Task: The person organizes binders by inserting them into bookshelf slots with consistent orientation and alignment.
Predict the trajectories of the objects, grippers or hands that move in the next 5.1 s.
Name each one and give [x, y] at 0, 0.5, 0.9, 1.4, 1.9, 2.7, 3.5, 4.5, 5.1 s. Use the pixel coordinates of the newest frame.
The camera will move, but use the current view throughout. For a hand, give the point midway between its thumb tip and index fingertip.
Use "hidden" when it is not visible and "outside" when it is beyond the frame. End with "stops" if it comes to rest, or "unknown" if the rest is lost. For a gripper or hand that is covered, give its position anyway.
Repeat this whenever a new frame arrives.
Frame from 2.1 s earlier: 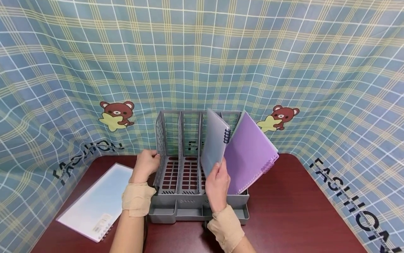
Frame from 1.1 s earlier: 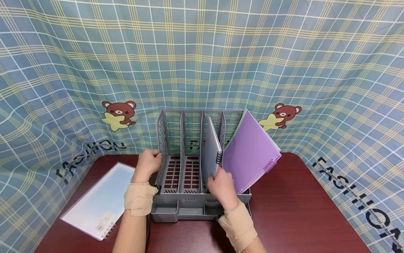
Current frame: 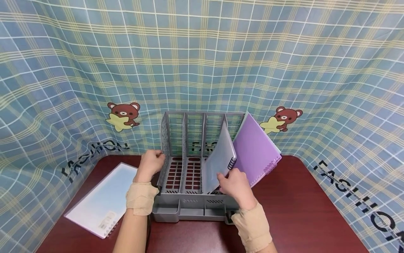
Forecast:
pastel blue-pink binder with clear rings: [105, 200] [105, 200] [105, 200] [109, 198] [105, 199] [103, 196] [108, 196] [108, 197] [112, 192]
left hand: [162, 152] [138, 155] [115, 166] [112, 186] [118, 204] [113, 215] [106, 222] unknown
right hand: [220, 180] [220, 182] [196, 179] [161, 184] [133, 189] [123, 200] [126, 205] [125, 210] [125, 203]

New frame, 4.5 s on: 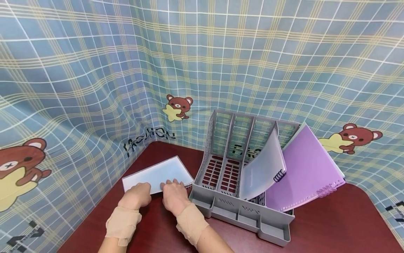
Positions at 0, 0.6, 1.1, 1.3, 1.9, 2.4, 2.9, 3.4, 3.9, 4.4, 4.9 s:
pastel blue-pink binder with clear rings: [158, 176] [164, 173] [161, 146] [184, 146] [274, 124] [307, 130] [294, 132] [293, 133] [289, 133] [289, 134] [287, 137]
right hand: [165, 193] [166, 186] [177, 163] [192, 162] [265, 156] [299, 169] [292, 163] [291, 163] [287, 162] stops

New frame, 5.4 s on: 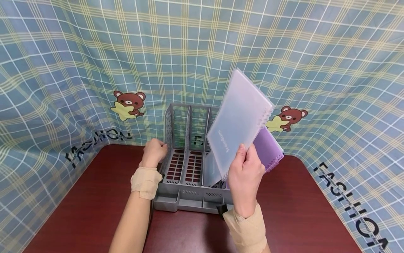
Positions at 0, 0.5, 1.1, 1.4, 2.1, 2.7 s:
pastel blue-pink binder with clear rings: [239, 122] [237, 124] [223, 133] [218, 137] [222, 139] [218, 142]
right hand: [241, 148] [241, 147] [225, 148] [221, 149] [224, 151] [219, 158]

